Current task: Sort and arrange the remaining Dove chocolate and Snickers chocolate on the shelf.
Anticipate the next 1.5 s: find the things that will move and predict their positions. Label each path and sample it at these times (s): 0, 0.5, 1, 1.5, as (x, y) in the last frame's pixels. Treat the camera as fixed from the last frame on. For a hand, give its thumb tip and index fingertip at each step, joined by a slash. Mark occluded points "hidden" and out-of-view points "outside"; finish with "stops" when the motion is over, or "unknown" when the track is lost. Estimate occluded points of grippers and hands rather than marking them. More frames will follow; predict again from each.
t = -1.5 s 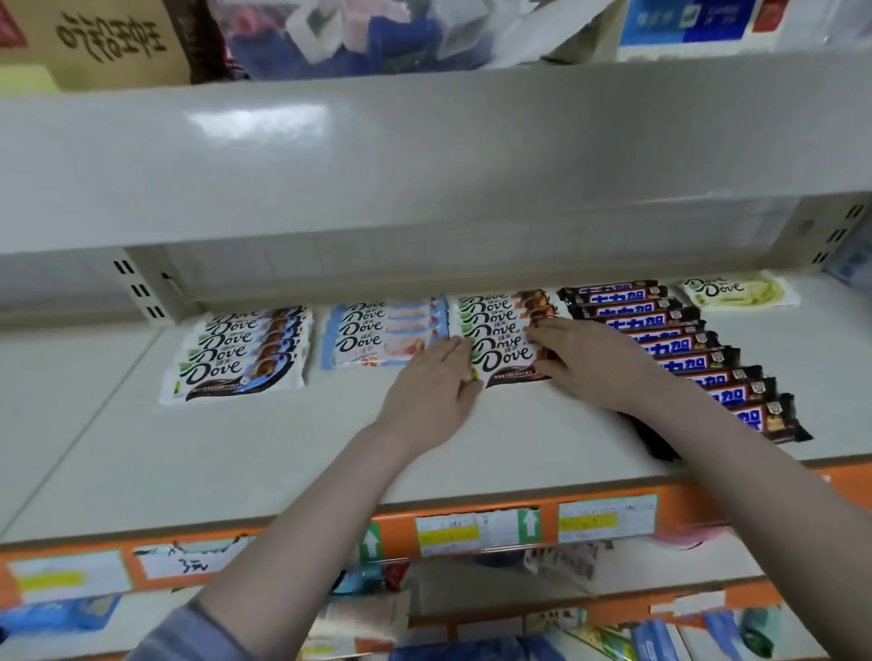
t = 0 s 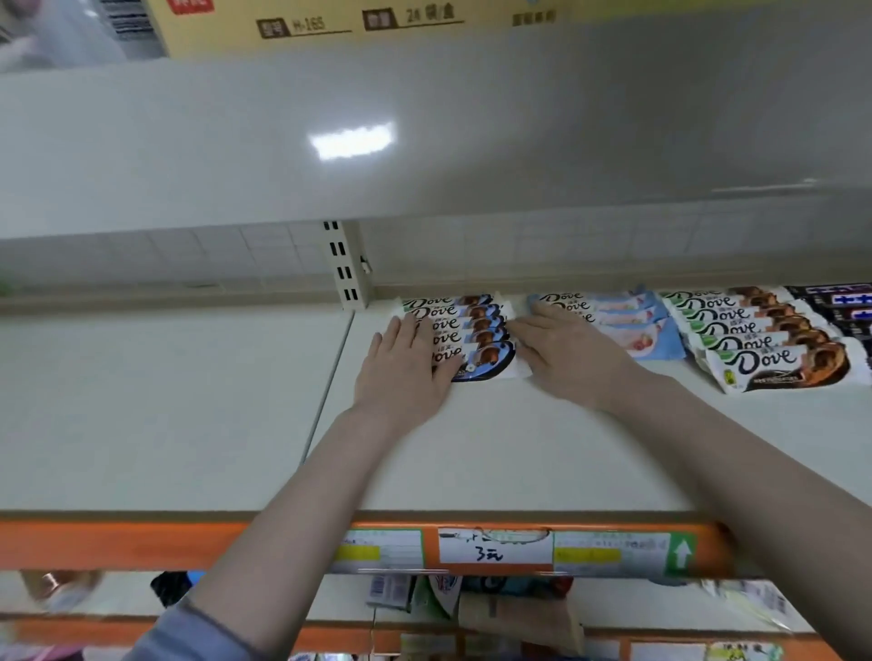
right hand: (519, 344)/(532, 357) (494, 349)/(491, 324) (506, 333)/(509, 329) (486, 324)/(470, 313)

